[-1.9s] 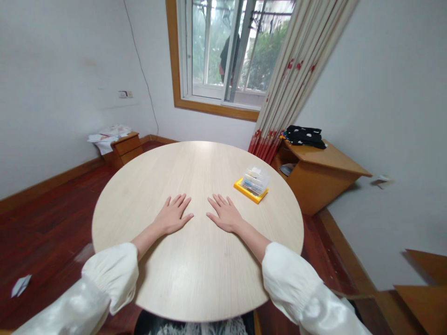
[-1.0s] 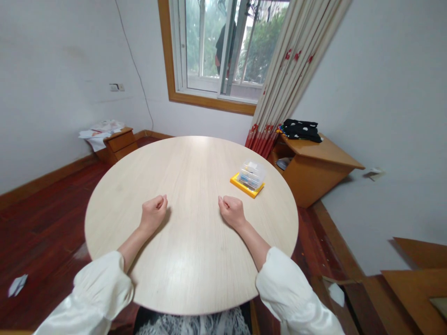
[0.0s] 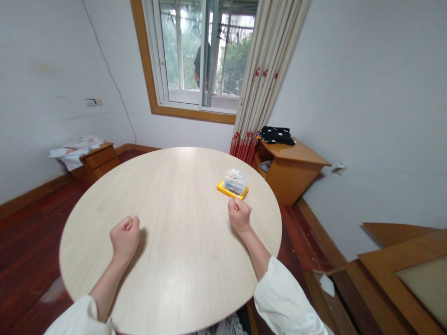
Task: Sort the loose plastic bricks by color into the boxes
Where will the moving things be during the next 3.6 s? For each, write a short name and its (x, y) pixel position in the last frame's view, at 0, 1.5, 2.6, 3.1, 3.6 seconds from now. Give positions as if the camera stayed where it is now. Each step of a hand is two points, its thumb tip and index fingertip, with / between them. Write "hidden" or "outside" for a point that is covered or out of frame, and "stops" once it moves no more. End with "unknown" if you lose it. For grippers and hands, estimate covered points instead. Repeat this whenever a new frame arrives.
small clear plastic box: (234, 173) (186, 177) (183, 165) (189, 169) (180, 166)
left hand: (136, 217)/(125, 233) (175, 167)/(191, 168) (181, 154)/(185, 159) (188, 155)/(188, 156) unknown
right hand: (232, 198)/(238, 211) (183, 180)/(183, 166) (185, 155)/(178, 157) (185, 158)/(176, 155) (179, 160)/(171, 158)

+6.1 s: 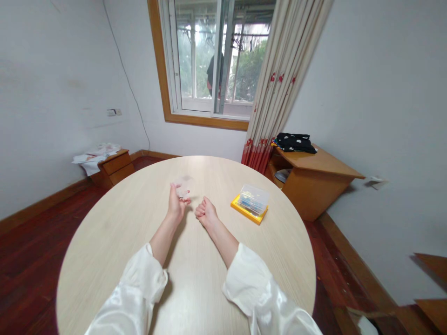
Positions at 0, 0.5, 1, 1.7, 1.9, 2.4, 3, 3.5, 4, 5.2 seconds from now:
small clear plastic box: (183, 190) (159, 198) (150, 204) (145, 211) stops
larger clear plastic box: (254, 196) (254, 196) (254, 196) (254, 196) (254, 196) (254, 196) (249, 199) (188, 186) (186, 192) (207, 203)
left hand: (172, 183)/(182, 186) (154, 197)/(158, 197) (142, 206)/(142, 208) (137, 208)/(130, 209) (137, 201)/(129, 202) (138, 190)/(133, 193) (143, 183)/(141, 187) (182, 176)/(199, 180) (188, 184)/(195, 182) (215, 204)/(215, 194)
right hand: (203, 196)/(205, 203) (190, 202)/(194, 215) (192, 200)/(198, 211) (183, 224)/(188, 232) (186, 228)/(189, 232) (197, 228)/(195, 220) (243, 197)/(242, 185) (180, 195)/(183, 175) (183, 196)/(186, 184) (192, 189)/(189, 188)

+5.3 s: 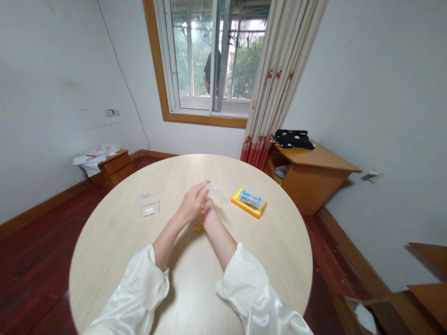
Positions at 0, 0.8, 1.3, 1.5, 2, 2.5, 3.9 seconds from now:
larger clear plastic box: (212, 195) (181, 198) (179, 199) (177, 199) (181, 204) (184, 205) (176, 201)
bunch of white plastic bricks: hidden hidden (189, 234) (191, 231) (197, 225) stops
left hand: (207, 188)/(209, 182) (173, 187)/(183, 190) (169, 189)/(180, 192) (167, 189)/(178, 192) (175, 199)/(176, 196) (175, 202)/(176, 197) (175, 199)/(173, 209)
right hand: (194, 185)/(192, 185) (189, 215)/(192, 220) (185, 226)/(188, 225) (182, 239)/(186, 221) (198, 217)/(192, 217) (203, 216)/(197, 216) (244, 199)/(249, 185)

